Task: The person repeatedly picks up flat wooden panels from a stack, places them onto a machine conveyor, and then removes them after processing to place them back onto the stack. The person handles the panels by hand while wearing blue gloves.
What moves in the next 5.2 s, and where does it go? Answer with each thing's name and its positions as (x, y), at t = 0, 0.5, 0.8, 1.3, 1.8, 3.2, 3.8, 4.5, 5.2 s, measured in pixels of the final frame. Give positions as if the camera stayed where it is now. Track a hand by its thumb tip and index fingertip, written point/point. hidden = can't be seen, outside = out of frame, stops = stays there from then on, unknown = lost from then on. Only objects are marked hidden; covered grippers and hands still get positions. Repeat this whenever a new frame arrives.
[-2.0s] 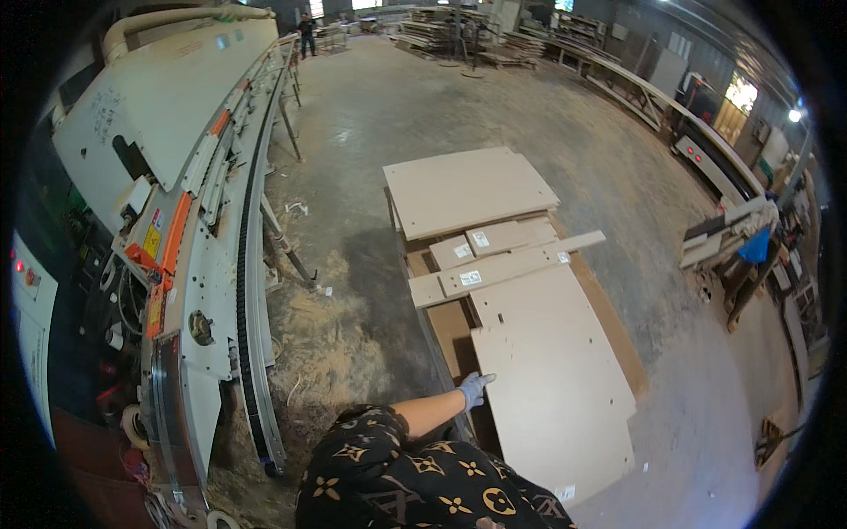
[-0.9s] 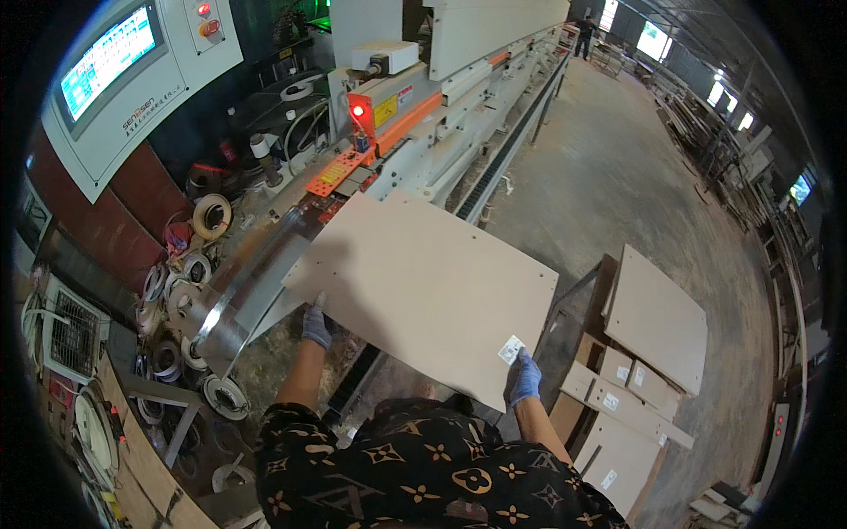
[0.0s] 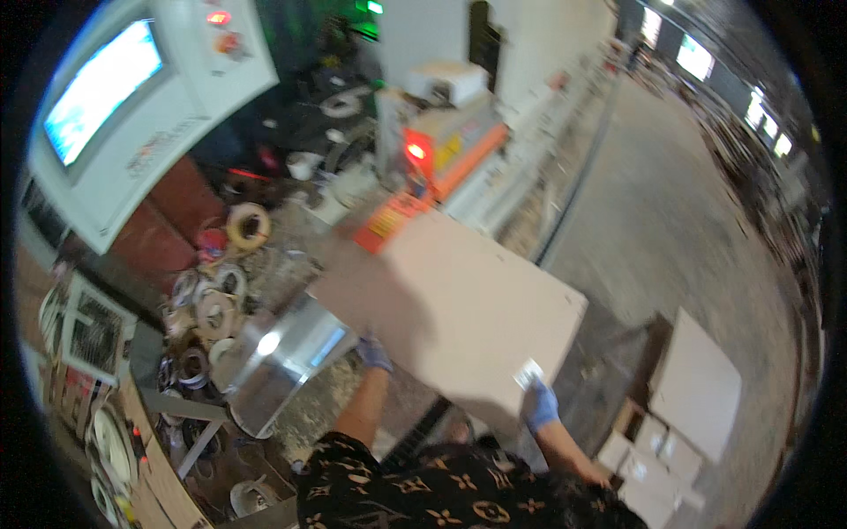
large beige wooden panel: (450, 307) (483, 278) (502, 252) (580, 116) (580, 116) (580, 116) (580, 116) (580, 116) hidden
smaller beige wooden panel: (646, 507) (646, 507) (646, 507) outside outside (434, 326) (415, 265) (473, 233) (554, 154)
notched beige panel with drilled holes: hidden hidden hidden (629, 510) (629, 510) (629, 510) (629, 510) (629, 510) outside
left hand: (371, 321)/(367, 320) (400, 281)/(399, 278) (426, 275)/(435, 268) (523, 438)/(528, 425) (539, 498)/(547, 496) (366, 325)/(367, 320) (358, 287)/(357, 282) (398, 231)/(398, 231) (509, 433)/(518, 418)
right hand: (539, 377)/(531, 375) (559, 329)/(544, 327) (575, 407)/(571, 402) outside outside (498, 373)/(503, 371) (466, 324)/(474, 323) (501, 299)/(503, 301) outside

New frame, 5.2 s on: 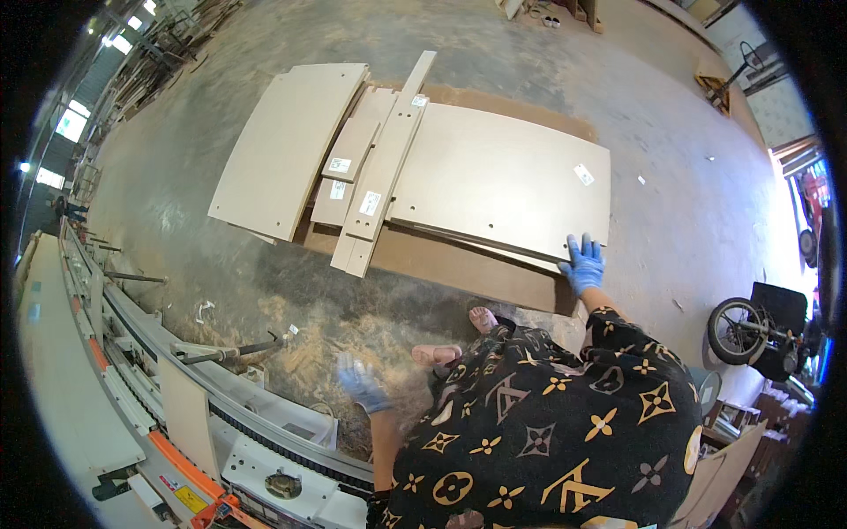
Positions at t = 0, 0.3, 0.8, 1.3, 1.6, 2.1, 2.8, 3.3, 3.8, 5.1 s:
notched beige panel with drilled holes: (503, 183) (504, 177) (502, 188) (510, 208) (500, 219) (340, 354) (307, 487) (257, 465) (111, 338) (111, 338)
notched beige wooden panel: hidden hidden hidden hidden (353, 342) (353, 342) (353, 342) (353, 342) (475, 227) (315, 421)
left hand: (358, 362)/(343, 354) (408, 329)/(393, 320) (410, 226)/(390, 217) (429, 279)/(424, 281) (406, 284)/(397, 285) (349, 482)/(348, 476) (355, 525)/(357, 521) (293, 512)/(290, 500) (320, 418)/(306, 418) (361, 430)/(352, 425)
right hand: (563, 267)/(571, 237) (594, 237)/(604, 223) (595, 236)/(605, 234) (612, 244)/(609, 250) (611, 239)/(610, 240) (430, 243)/(433, 234) (325, 424)/(327, 413) (269, 409)/(274, 400) (525, 271)/(545, 257) (484, 250)/(485, 254)

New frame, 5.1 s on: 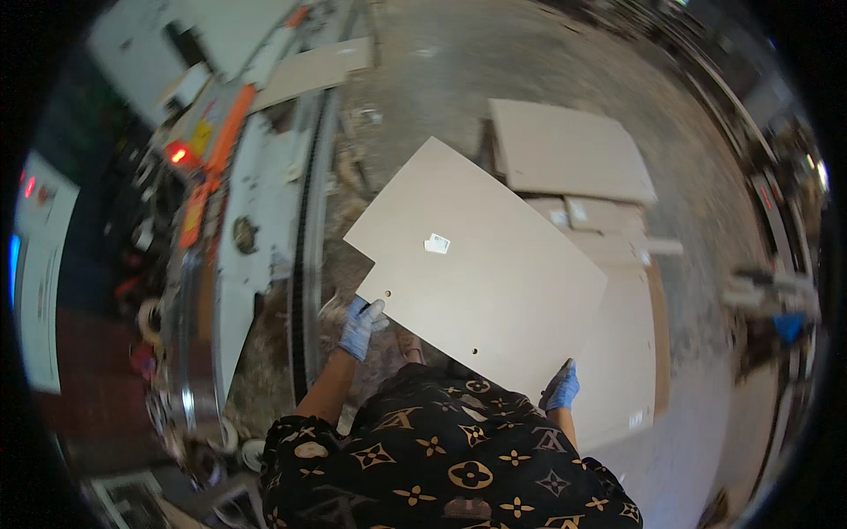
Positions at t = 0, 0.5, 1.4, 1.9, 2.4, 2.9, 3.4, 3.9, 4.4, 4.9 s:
notched beige wooden panel: (474, 271) (298, 251) (284, 219) (288, 170) (309, 58) stops
grooved beige panel with drilled holes: (615, 357) (615, 357) (615, 357) (615, 357) (594, 348) (571, 386) (551, 346) (359, 257) (281, 262) (278, 261)
left hand: (380, 304)/(378, 293) (247, 324)/(247, 324) (226, 276)/(234, 273) (253, 237)/(241, 235) (413, 276)/(406, 256) (508, 341)/(503, 337) (474, 331)/(469, 325) (282, 324)/(280, 318) (224, 323)/(230, 322) (218, 312)/(226, 307)
right hand: (569, 362)/(561, 364) (421, 261)/(420, 266) (354, 234)/(357, 229) (498, 300)/(512, 299) (555, 442)/(550, 458) (512, 484)/(502, 482) (571, 454)/(564, 446) (500, 287)/(494, 286) (366, 260)/(370, 260) (362, 256)/(357, 259)

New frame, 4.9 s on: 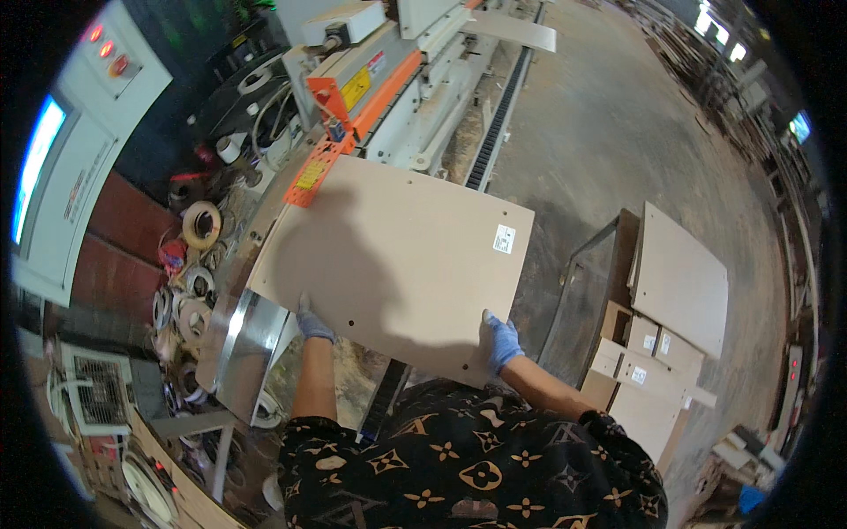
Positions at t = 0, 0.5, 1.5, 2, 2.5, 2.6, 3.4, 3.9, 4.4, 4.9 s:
grooved beige panel with drilled holes: (394, 264) (404, 220) (499, 62) stops
rectangular beige wooden panel: (646, 421) (646, 421) (628, 465) (617, 478) (605, 490) (613, 476) (419, 296) (381, 262) (421, 238) (525, 80)
short wooden slat with holes: (652, 380) (652, 380) (652, 380) (652, 380) (652, 380) (652, 380) (652, 380) (652, 380) (652, 380) (643, 364)
left hand: (302, 291)/(312, 284) (308, 230)/(320, 232) (502, 326)/(494, 302) (541, 408)/(543, 387) (557, 446)/(548, 442) (557, 440)/(554, 432) (321, 318)/(324, 309) (303, 297)/(308, 291) (309, 251)/(319, 247) (355, 232)/(351, 222)
right hand: (494, 310)/(485, 307) (491, 277)/(488, 276) (549, 521)/(548, 527) (528, 520)/(525, 518) outside outside (522, 338)/(519, 338) (477, 315)/(473, 317) (480, 268)/(478, 269) (601, 351)/(606, 367)

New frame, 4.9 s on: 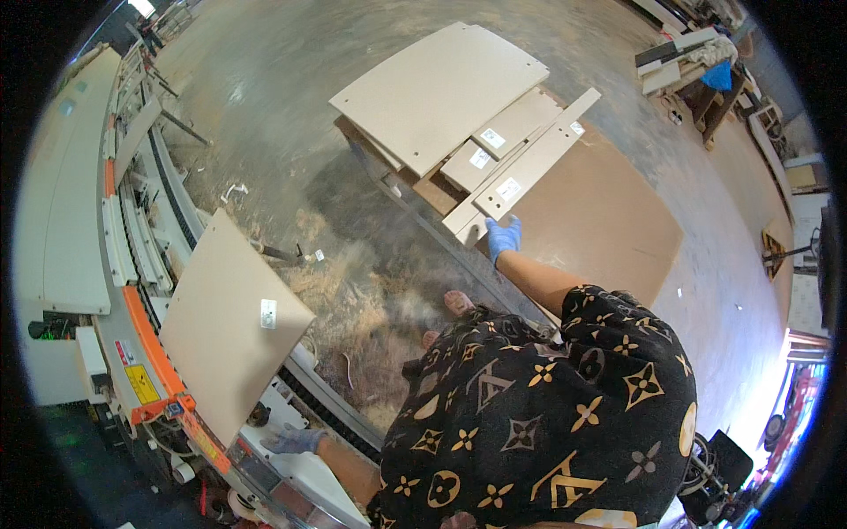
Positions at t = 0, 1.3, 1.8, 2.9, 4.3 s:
short wooden slat with holes: (523, 173) (529, 182) (328, 345) (258, 484) hidden
narrow wooden strip: (527, 184) (527, 184) (527, 184) (527, 184) (487, 216)
left hand: (265, 423)/(257, 420) (364, 338)/(339, 328) (350, 348)/(343, 338) (294, 493)/(285, 503) (393, 339)/(366, 322)
right hand: (481, 220)/(503, 217) (504, 221)/(530, 199) (407, 308)/(365, 313) (397, 340)/(381, 327) (455, 253)/(461, 249)

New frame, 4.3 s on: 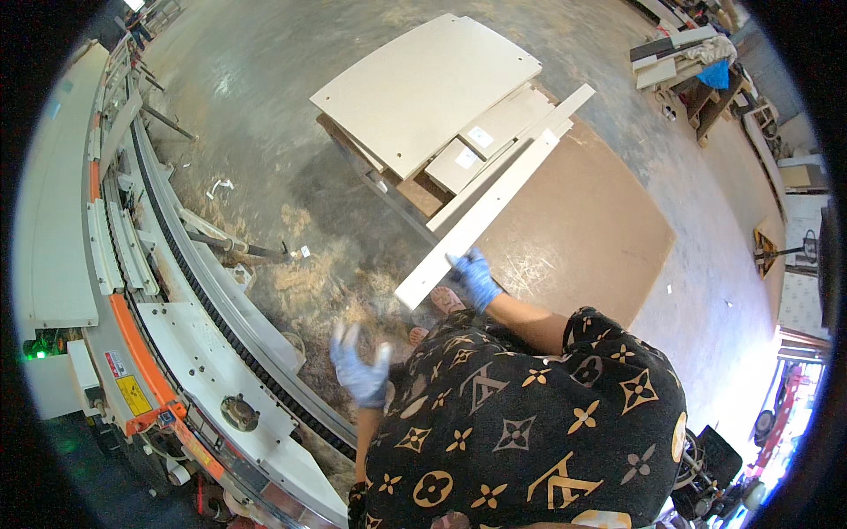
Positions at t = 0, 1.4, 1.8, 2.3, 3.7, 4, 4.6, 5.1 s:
narrow wooden strip: (479, 217) (262, 501) (258, 498) (239, 476) hidden hidden hidden hidden
long narrow wooden strip: (508, 159) (508, 159) (508, 159) (508, 159) (419, 272) (357, 313) (290, 496) (265, 505)
left hand: (384, 345)/(356, 329) (315, 522)/outside (311, 520)/(305, 528) (266, 491)/(268, 502) (355, 389)/(334, 376) (354, 385)/(317, 371) (330, 508)/(310, 515) (278, 498)/(270, 500)
right hand: (446, 255)/(452, 250) (378, 337)/(375, 332) (376, 346)/(376, 346) (394, 318)/(395, 315) (410, 283)/(407, 285) (359, 373)/(348, 363) (381, 341)/(377, 337) (377, 341)/(375, 337)

